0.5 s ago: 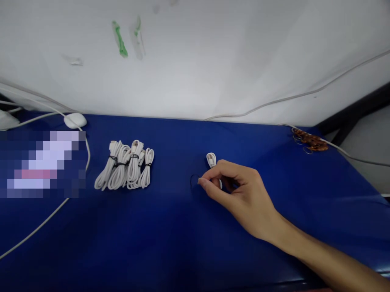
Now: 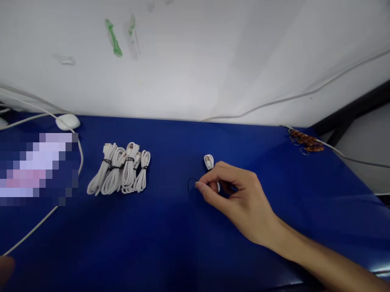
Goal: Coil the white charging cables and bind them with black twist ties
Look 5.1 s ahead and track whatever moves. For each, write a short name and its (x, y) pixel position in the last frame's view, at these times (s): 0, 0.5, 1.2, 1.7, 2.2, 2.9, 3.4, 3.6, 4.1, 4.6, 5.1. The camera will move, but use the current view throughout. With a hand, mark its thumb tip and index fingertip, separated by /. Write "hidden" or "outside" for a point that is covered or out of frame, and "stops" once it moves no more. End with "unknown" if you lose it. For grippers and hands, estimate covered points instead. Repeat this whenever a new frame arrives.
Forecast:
untied coiled white charging cable: hidden (129, 200) (163, 192) (165, 192) (174, 193) (177, 187) (176, 190) (181, 195) (190, 205) stops
black twist tie: (190, 182) (192, 183) (191, 174) (191, 169) stops
right hand: (199, 182)/(199, 193) (200, 180)/(200, 189) (196, 167)/(198, 175) (226, 240)/(222, 231) (208, 181)/(211, 176) (212, 169)/(208, 156) (218, 166)/(211, 161) (205, 196)/(199, 196) (199, 197)/(198, 186) (192, 197)/(198, 189) (197, 198)/(209, 197)

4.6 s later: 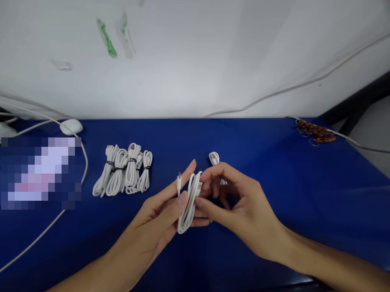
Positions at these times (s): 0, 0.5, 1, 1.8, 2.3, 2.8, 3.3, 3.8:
untied coiled white charging cable: (190, 203) (190, 204) (183, 202) (184, 207) (190, 202) (211, 208) (202, 208) (201, 205)
left hand: (189, 188)/(194, 166) (182, 185)/(204, 174) (182, 177)/(189, 163) (182, 179)/(199, 178) (183, 184)/(198, 179) (201, 180)/(208, 173) (197, 183)/(205, 184) (194, 185)/(204, 194)
right hand: (195, 196)/(200, 187) (199, 196)/(212, 195) (203, 191)/(192, 190) (201, 193)/(190, 201) (198, 196)/(192, 211) (210, 191)/(203, 211) (203, 189)/(203, 214) (200, 194)/(193, 205)

